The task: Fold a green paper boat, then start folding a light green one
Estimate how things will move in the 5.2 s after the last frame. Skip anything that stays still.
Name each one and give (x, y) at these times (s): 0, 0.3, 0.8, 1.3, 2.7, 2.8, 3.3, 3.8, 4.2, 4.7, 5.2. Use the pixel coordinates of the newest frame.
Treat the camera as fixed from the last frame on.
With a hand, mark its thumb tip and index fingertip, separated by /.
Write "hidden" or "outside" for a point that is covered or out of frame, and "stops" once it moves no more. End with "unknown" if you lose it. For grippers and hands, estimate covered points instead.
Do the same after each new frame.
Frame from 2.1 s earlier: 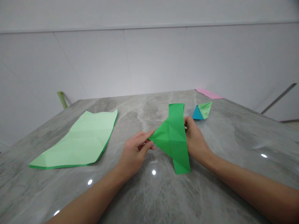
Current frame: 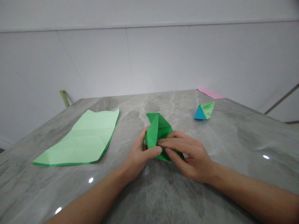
folded dark green origami paper: (159, 133) (170, 160) (168, 164) (159, 166) (174, 151) (174, 157) (163, 156) (165, 156) (164, 157) (164, 158) (168, 165)
left hand: (163, 149)/(158, 127) (162, 154)/(168, 135) (163, 151)/(168, 141) (158, 141)/(156, 147) (152, 136)/(158, 125) (163, 148)/(166, 145) (159, 142)/(155, 134) (161, 147)/(159, 150) (164, 152)/(163, 145) (156, 144)/(155, 148) (156, 144)/(157, 149)
right hand: (169, 150)/(158, 149) (172, 136)/(170, 127) (171, 138)/(172, 142) (171, 149)/(162, 147) (171, 128)/(170, 134) (169, 133)/(170, 140) (165, 139)/(167, 148) (165, 140)/(169, 148) (166, 139)/(166, 148) (163, 142)/(168, 150) (162, 145)/(166, 151)

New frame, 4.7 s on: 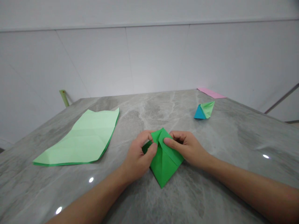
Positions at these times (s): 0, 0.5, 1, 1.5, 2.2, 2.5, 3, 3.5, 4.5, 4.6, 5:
folded dark green origami paper: (164, 157) (168, 165) (169, 167) (169, 159) (168, 159) (171, 162) (170, 163) (168, 161) (164, 157) stops
left hand: (156, 144)/(155, 147) (156, 143)/(157, 149) (159, 145)/(159, 151) (158, 145)/(160, 139) (155, 148)/(161, 139) (160, 158)/(166, 149) (163, 166)/(167, 144) (168, 169)/(165, 143) (174, 173)/(172, 146) stops
right hand: (163, 141)/(168, 149) (162, 145)/(166, 151) (163, 148)/(167, 151) (171, 129)/(176, 147) (164, 140)/(167, 141) (165, 140)/(167, 129) (163, 139)/(168, 125) (163, 145)/(167, 125) (172, 145)/(171, 118) (172, 146)/(171, 119) (172, 160)/(167, 124)

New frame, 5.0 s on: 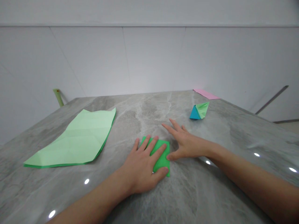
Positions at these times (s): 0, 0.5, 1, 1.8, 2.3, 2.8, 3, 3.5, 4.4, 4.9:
folded dark green origami paper: (160, 156) (160, 156) (160, 157) (158, 156) (152, 148) (154, 158) (153, 163) (155, 162) (153, 163) (158, 154)
left hand: (169, 170)/(167, 146) (165, 168)/(165, 145) (166, 171)/(166, 146) (152, 165)/(167, 156) (161, 163)/(162, 145) (154, 172)/(166, 158) (159, 161)/(157, 164) (157, 174)/(166, 151) (152, 155)/(153, 153) (158, 160)/(157, 146)
right hand: (168, 160)/(163, 124) (168, 175)/(158, 131) (169, 152)/(167, 122) (168, 144)/(160, 141) (165, 165)/(170, 171) (164, 142)/(162, 145) (164, 149)/(166, 152) (166, 155)/(171, 151) (163, 176)/(166, 159) (161, 149)/(160, 151)

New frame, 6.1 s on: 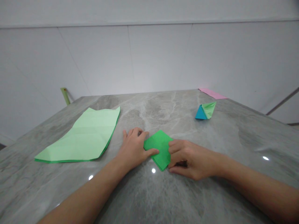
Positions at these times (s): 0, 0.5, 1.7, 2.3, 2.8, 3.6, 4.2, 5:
folded dark green origami paper: (160, 148) (159, 147) (161, 143) (165, 143) (166, 145) (170, 146) (169, 153) (163, 156)
left hand: (157, 150)/(149, 134) (164, 170)/(162, 150) (155, 140)/(154, 138) (157, 139)/(154, 140) (158, 139)/(158, 129) (158, 140)/(163, 138) (161, 145)/(165, 151) (159, 140)/(157, 147)
right hand: (171, 171)/(176, 176) (168, 167)/(165, 157) (167, 139)/(160, 130) (169, 133)/(166, 139) (169, 133)/(167, 138) (172, 133)/(172, 136) (169, 136)/(175, 144) (165, 143)/(165, 134)

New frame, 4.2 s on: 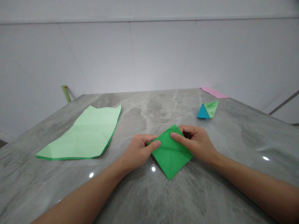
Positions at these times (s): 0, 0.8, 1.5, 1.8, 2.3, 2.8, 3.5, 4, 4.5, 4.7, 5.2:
folded dark green origami paper: (171, 152) (165, 154) (163, 145) (163, 146) (164, 148) (165, 150) (164, 152) (164, 143) (164, 141) (164, 149) (171, 151)
left hand: (163, 143)/(168, 150) (162, 138)/(159, 145) (156, 134)/(158, 136) (160, 135)/(159, 136) (163, 140)/(161, 138) (163, 142)/(161, 141) (157, 133)/(154, 145) (168, 157)/(145, 114) (161, 146)/(150, 116) (159, 136)/(160, 142) (160, 153)/(170, 150)
right hand: (171, 135)/(177, 142) (167, 141)/(168, 132) (169, 138)/(173, 146) (169, 139)/(173, 149) (171, 138)/(175, 154) (174, 138)/(180, 154) (174, 144)/(177, 151) (174, 138)/(174, 129) (175, 138)/(175, 140) (173, 136)/(182, 147) (171, 135)/(176, 138)

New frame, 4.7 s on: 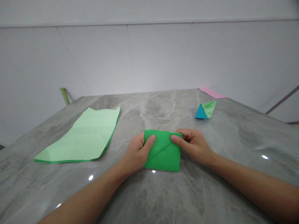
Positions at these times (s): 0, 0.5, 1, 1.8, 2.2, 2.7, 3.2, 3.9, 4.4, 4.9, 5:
folded dark green origami paper: (163, 150) (170, 152) (163, 147) (165, 150) (166, 150) (172, 157) (174, 155) (173, 156) (172, 156) (170, 154) (170, 153)
left hand: (157, 137)/(158, 143) (159, 154)/(169, 151) (153, 150)/(161, 139) (161, 152)/(165, 144) (163, 162)/(162, 141) (170, 168)/(168, 145) (171, 169)/(170, 146) (169, 167)/(173, 156) (168, 169)/(171, 149) (162, 156)/(167, 145) (161, 156)/(165, 144)
right hand: (171, 138)/(181, 148) (170, 135)/(174, 138) (163, 148)/(160, 143) (162, 153)/(160, 139) (163, 148)/(162, 132) (165, 152)/(161, 129) (168, 146)/(164, 126) (169, 136)/(167, 125) (170, 130)/(167, 123) (167, 139)/(165, 124) (166, 142)/(163, 124)

